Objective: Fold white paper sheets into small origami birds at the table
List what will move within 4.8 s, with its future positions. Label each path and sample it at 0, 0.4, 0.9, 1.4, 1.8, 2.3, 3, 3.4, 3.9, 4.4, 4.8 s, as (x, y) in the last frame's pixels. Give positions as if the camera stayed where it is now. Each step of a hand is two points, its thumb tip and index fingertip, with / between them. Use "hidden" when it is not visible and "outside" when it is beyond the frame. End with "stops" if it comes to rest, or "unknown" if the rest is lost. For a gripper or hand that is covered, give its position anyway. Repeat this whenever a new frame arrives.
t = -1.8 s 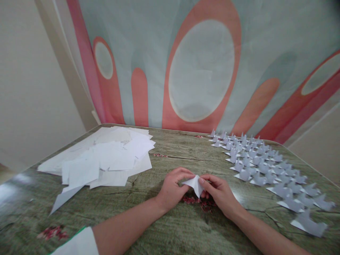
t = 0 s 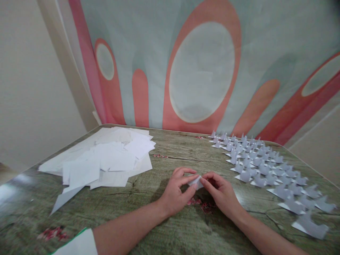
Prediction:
small folded white paper: (197, 183) (196, 181) (197, 182) (196, 186) (196, 186) (198, 186) (197, 188) (198, 188) (199, 190) (199, 192) (199, 193)
left hand: (193, 186)/(202, 178) (197, 186)/(198, 181) (199, 187)/(198, 185) (196, 184)/(197, 184) (195, 184)/(196, 184) (197, 185)/(196, 185) (196, 184)/(196, 185) (197, 185)/(198, 187) (198, 187)/(196, 183) (198, 188)/(196, 179) (198, 190)/(196, 180)
right hand: (202, 180)/(201, 183) (202, 181)/(201, 184) (201, 182)/(200, 186) (200, 185)/(196, 184) (200, 187)/(195, 186) (201, 185)/(197, 185) (200, 184)/(197, 186) (200, 183)/(198, 186) (200, 183)/(196, 184) (198, 183)/(196, 188) (198, 183)/(198, 188)

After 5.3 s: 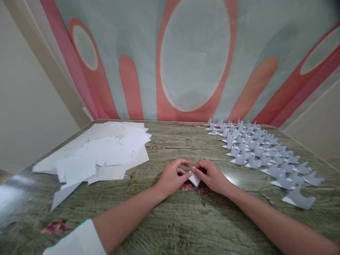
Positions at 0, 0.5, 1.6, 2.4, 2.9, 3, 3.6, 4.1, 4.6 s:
left hand: (192, 174)/(190, 166) (189, 176)/(190, 173) (189, 181)/(195, 177) (191, 183)/(197, 178) (190, 190)/(196, 182) (190, 189)/(196, 183) (191, 189)/(196, 182) (190, 191)/(194, 182) (190, 192)/(194, 182)
right hand: (193, 169)/(196, 175) (192, 169)/(194, 173) (192, 167)/(195, 167) stops

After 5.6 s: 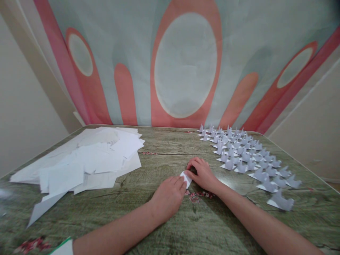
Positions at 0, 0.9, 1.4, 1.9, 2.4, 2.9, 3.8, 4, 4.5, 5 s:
right hand: (186, 171)/(188, 170) (189, 177)/(190, 174) (191, 179)/(191, 174) (191, 176)/(191, 175) (190, 178)/(191, 174) (192, 179)/(191, 176) (196, 176)/(189, 170) (196, 175)/(189, 168) (193, 176)/(188, 170) (190, 178)/(188, 177)

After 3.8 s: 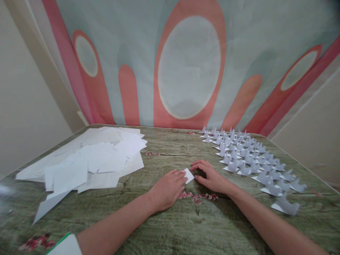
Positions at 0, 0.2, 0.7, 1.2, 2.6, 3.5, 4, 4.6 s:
left hand: (184, 189)/(190, 181) (185, 190)/(190, 181) (186, 189)/(190, 181) (186, 191)/(188, 183) (190, 196)/(189, 181) stops
right hand: (199, 177)/(191, 171) (199, 176)/(191, 170) (196, 178)/(191, 171) (193, 179)/(190, 179) (190, 175)/(191, 177) stops

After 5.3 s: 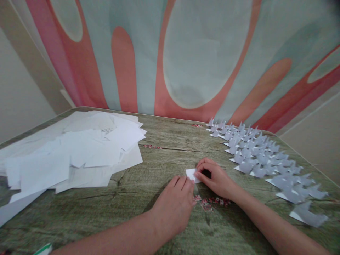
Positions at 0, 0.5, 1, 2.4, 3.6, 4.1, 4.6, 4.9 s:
left hand: (196, 201)/(194, 184) (197, 200)/(194, 186) (196, 199)/(194, 186) (198, 198)/(198, 182) (199, 198)/(197, 183) (186, 180)/(196, 175) (191, 187)/(197, 182) (191, 191)/(195, 182)

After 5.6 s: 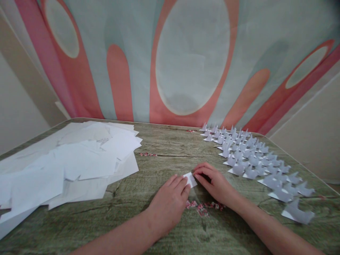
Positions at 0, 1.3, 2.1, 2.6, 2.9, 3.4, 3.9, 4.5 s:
left hand: (187, 198)/(191, 187) (185, 190)/(188, 185) (185, 188)/(184, 189) (188, 185)/(187, 186) (187, 181)/(186, 184) (186, 179)/(185, 183) stops
right hand: (198, 176)/(194, 178) (194, 185)/(186, 183) (194, 183)/(188, 184) (194, 183)/(187, 182) (193, 182)/(188, 181) (196, 186)/(188, 187) (209, 192)/(189, 187) (204, 192)/(187, 186)

